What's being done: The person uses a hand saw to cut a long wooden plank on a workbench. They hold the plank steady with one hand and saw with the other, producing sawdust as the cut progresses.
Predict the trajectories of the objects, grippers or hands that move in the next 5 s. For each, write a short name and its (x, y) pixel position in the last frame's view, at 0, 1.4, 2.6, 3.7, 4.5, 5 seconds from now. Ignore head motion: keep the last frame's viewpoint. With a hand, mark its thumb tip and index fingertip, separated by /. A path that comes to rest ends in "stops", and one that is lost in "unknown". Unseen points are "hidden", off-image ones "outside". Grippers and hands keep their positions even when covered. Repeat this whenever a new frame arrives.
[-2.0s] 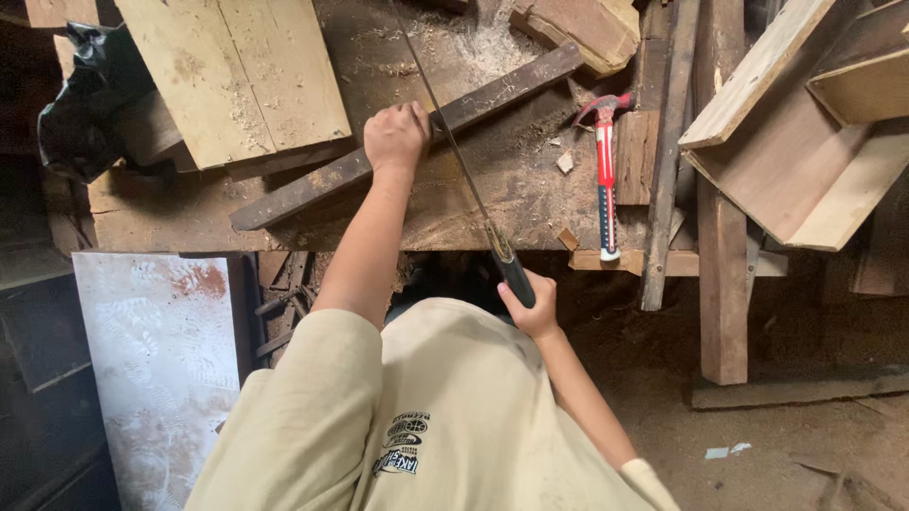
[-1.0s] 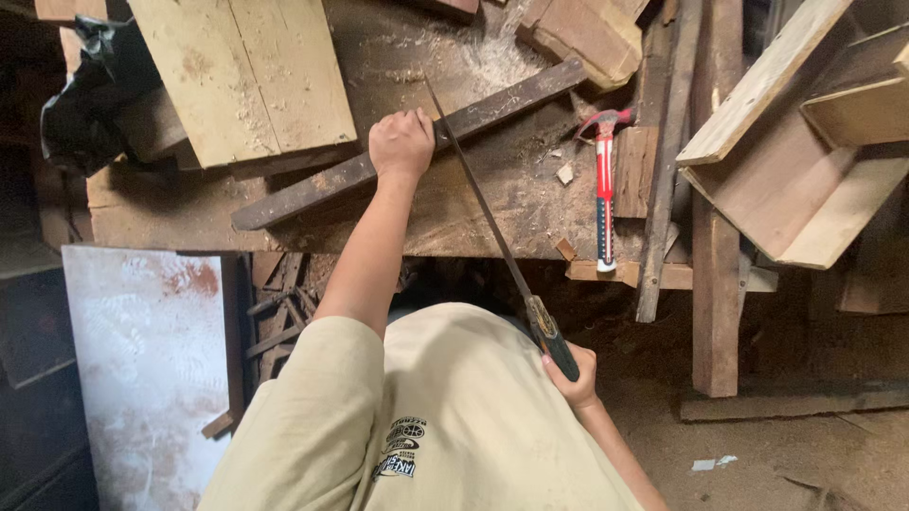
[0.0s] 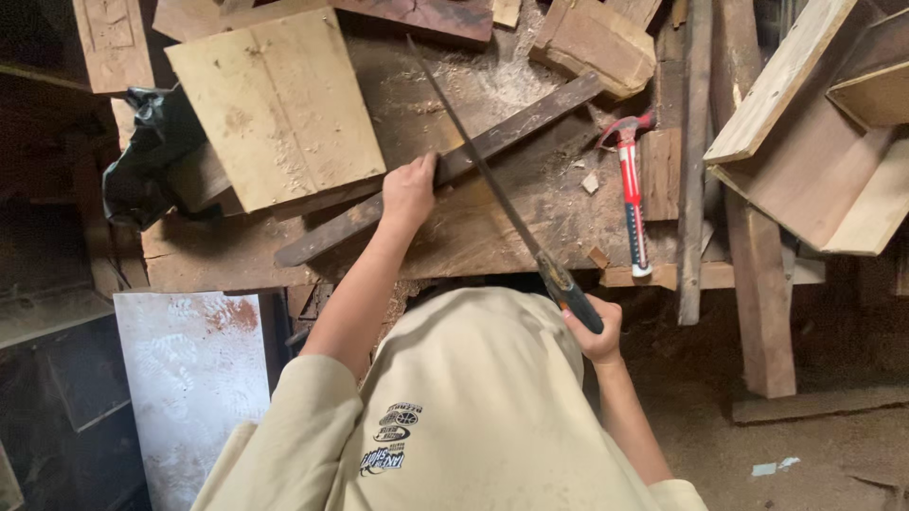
hand saw with dark handle: (514, 220) (569, 112) (547, 92) (584, 134) (590, 33) (605, 90)
long dark wooden plank: (443, 169) (510, 27) (483, 26) (477, 12) (477, 21) (468, 11)
left hand: (424, 183)/(427, 150) (507, 25)/outside outside/(479, 21) outside/(484, 12) outside/(487, 26) outside/(482, 14)
right hand: (566, 311)/(569, 310) (592, 232)/(593, 232) (573, 200)/(577, 204) (642, 252)/(644, 257) (680, 167)/(620, 164) (697, 212)/(639, 198)

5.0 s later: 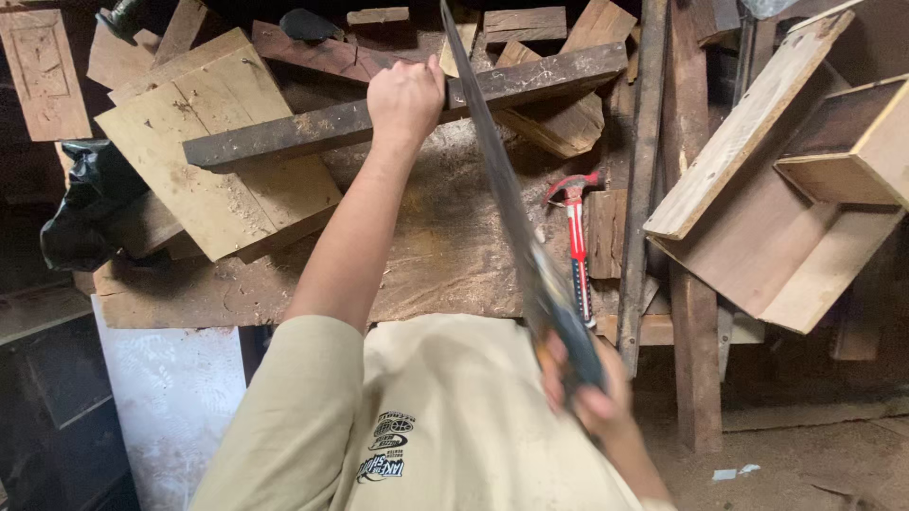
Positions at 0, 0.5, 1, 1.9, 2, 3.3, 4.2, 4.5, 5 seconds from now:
hand saw with dark handle: (520, 234) (541, 276) (529, 240) (519, 224) (510, 199) (504, 197) (500, 163) (522, 257) (523, 216)
long dark wooden plank: (408, 108) (416, 120) (415, 120) (423, 125) (419, 123) (426, 120) (429, 115) (428, 113) (436, 112)
left hand: (434, 63)/(423, 109) (440, 71)/(431, 108) (446, 72)/(430, 114) (454, 78)/(438, 125) (453, 79)/(437, 126) (450, 73)/(434, 111) (455, 67)/(441, 105) (459, 68)/(446, 106) (468, 71)/(448, 111)
right hand: (584, 387)/(549, 339) (592, 410)/(580, 407) (555, 367)/(560, 351) (540, 343)/(551, 347) (525, 314)/(533, 318) (510, 325)/(519, 330) (503, 302)/(512, 301) (531, 391)/(542, 397) (529, 349)/(537, 349)

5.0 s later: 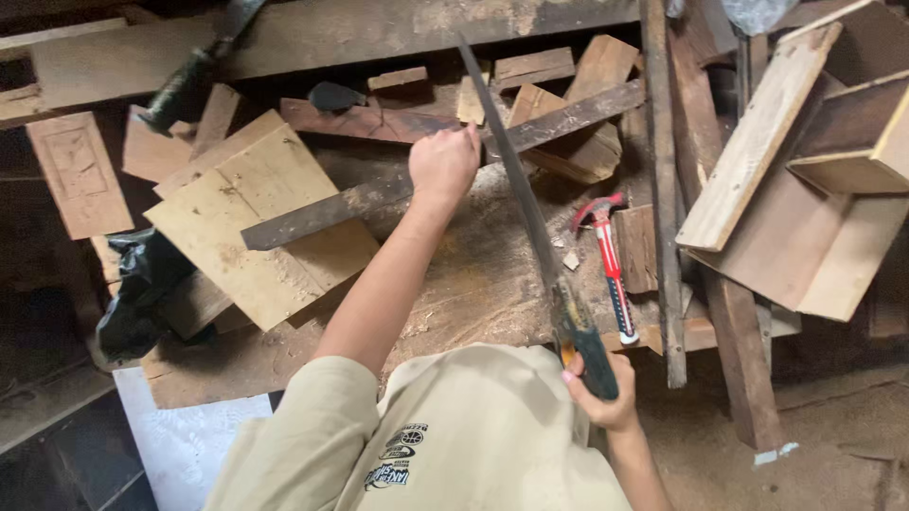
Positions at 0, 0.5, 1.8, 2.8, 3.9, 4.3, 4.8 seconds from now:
hand saw with dark handle: (540, 244) (542, 255) (541, 250) (518, 235) (510, 243) stops
long dark wooden plank: (446, 162) (444, 166) (443, 169) (431, 171) (415, 174) stops
left hand: (471, 123)/(456, 160) (473, 126)/(460, 164) (473, 128)/(460, 162) (458, 125)/(447, 159) (443, 129)/(434, 171) stops
right hand: (567, 371)/(575, 370) (578, 393)/(584, 392) (575, 380)/(583, 381) (548, 361)/(555, 361) (556, 375)/(563, 372) stops

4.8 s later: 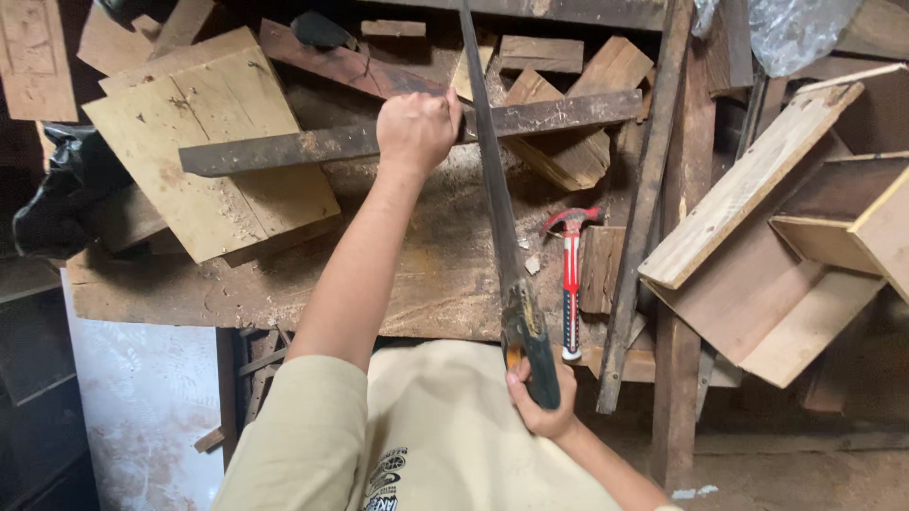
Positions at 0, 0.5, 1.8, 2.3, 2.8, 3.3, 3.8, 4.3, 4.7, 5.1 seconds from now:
hand saw with dark handle: (503, 234) (501, 247) (511, 303) (505, 239) (506, 219) (499, 220) (530, 287) (514, 279) (479, 362) (472, 381)
long dark wooden plank: (413, 132) (415, 133) (415, 123) (421, 122) (420, 121) (419, 111) (421, 112) (408, 138) (393, 249) (387, 287)
left hand: (454, 86)/(440, 128) (455, 87)/(435, 135) (453, 77)/(439, 115) (464, 73)/(449, 102) (466, 78)/(450, 104) (460, 65)/(441, 101) (461, 85)/(429, 101) (415, 126)/(423, 118) (409, 254)/(395, 242) (392, 285)/(393, 276)
right hand: (512, 374)/(522, 376) (504, 386)/(513, 392) (515, 428)/(521, 434) (499, 366)/(504, 364) (493, 351)/(498, 351) (488, 347)/(495, 349) (546, 417)/(551, 415) (536, 407)/(538, 404) (510, 489)/(512, 487) (496, 503)/(497, 503)

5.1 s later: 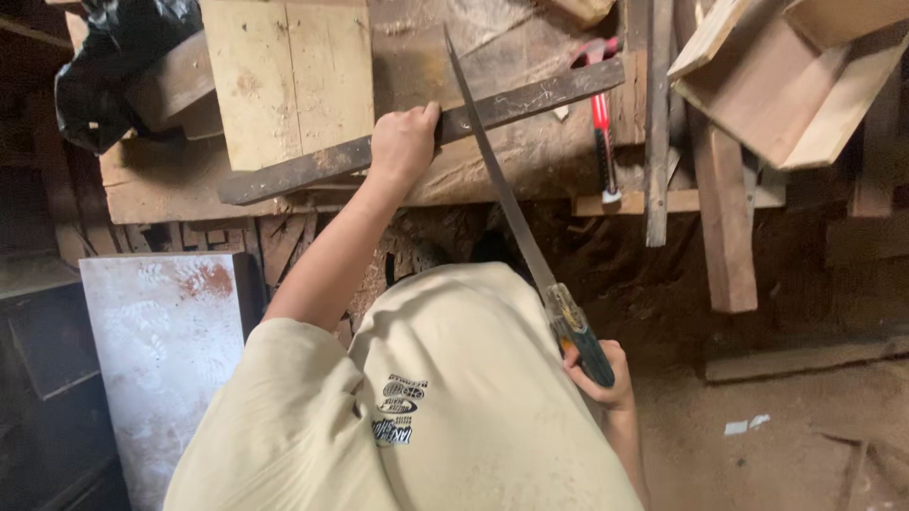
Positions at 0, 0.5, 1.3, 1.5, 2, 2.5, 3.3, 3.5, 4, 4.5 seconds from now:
hand saw with dark handle: (521, 234) (498, 223) (502, 219) (500, 222) (491, 163) (496, 195) (538, 219) (506, 241) (480, 214) (478, 208)
long dark wooden plank: (425, 131) (408, 124) (420, 108) (421, 107) (418, 104) (416, 110) (451, 167) (443, 187) (415, 156) (416, 153)
left hand: (430, 128)/(431, 115) (421, 113)/(429, 105) (436, 99)/(446, 91) (433, 101)/(440, 97) (428, 97)/(437, 87) (424, 100)/(433, 93) (464, 160)/(466, 153) (443, 186)/(448, 166) (414, 149)/(429, 128) (429, 124)/(415, 153)
right hand: (567, 364)/(568, 363) (523, 354)/(522, 354) (509, 346)/(510, 343) (502, 347)/(504, 345) (489, 287)/(492, 287) (503, 319)/(505, 320) (581, 348)/(580, 346) (547, 358)/(547, 358) (502, 334)/(502, 332) (491, 324)/(495, 316)

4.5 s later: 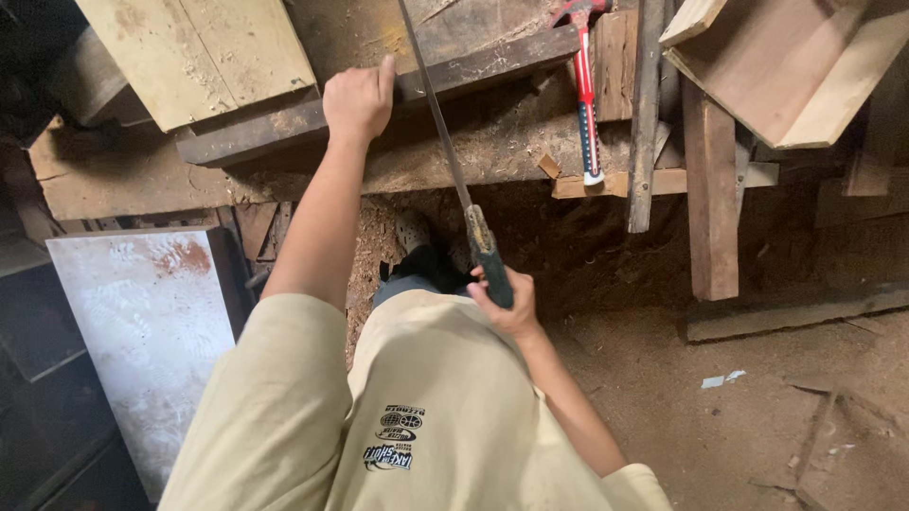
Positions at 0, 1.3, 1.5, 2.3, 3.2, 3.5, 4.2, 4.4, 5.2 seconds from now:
hand saw with dark handle: (452, 160) (445, 136) (452, 151) (478, 228) (474, 188) (465, 145) (482, 212) (496, 245) (477, 212)
long dark wooden plank: (381, 97) (380, 91) (385, 96) (388, 84) (397, 80) (402, 77) (398, 77) (402, 72) (391, 82)
left hand: (392, 61)/(380, 96) (395, 47)/(381, 92) (399, 45)/(382, 88) (396, 38)/(383, 81) (404, 34)/(389, 81) (408, 30)/(390, 71) (400, 38)/(382, 84) (399, 32)/(381, 74) (401, 38)/(387, 80)
right hand: (470, 286)/(474, 277) (464, 256)/(462, 250) (472, 274)/(472, 270) (505, 344)/(504, 339) (500, 298)/(499, 296) (492, 273)/(490, 269) (506, 327)/(507, 324) (511, 362)/(515, 360) (503, 336)/(503, 335)

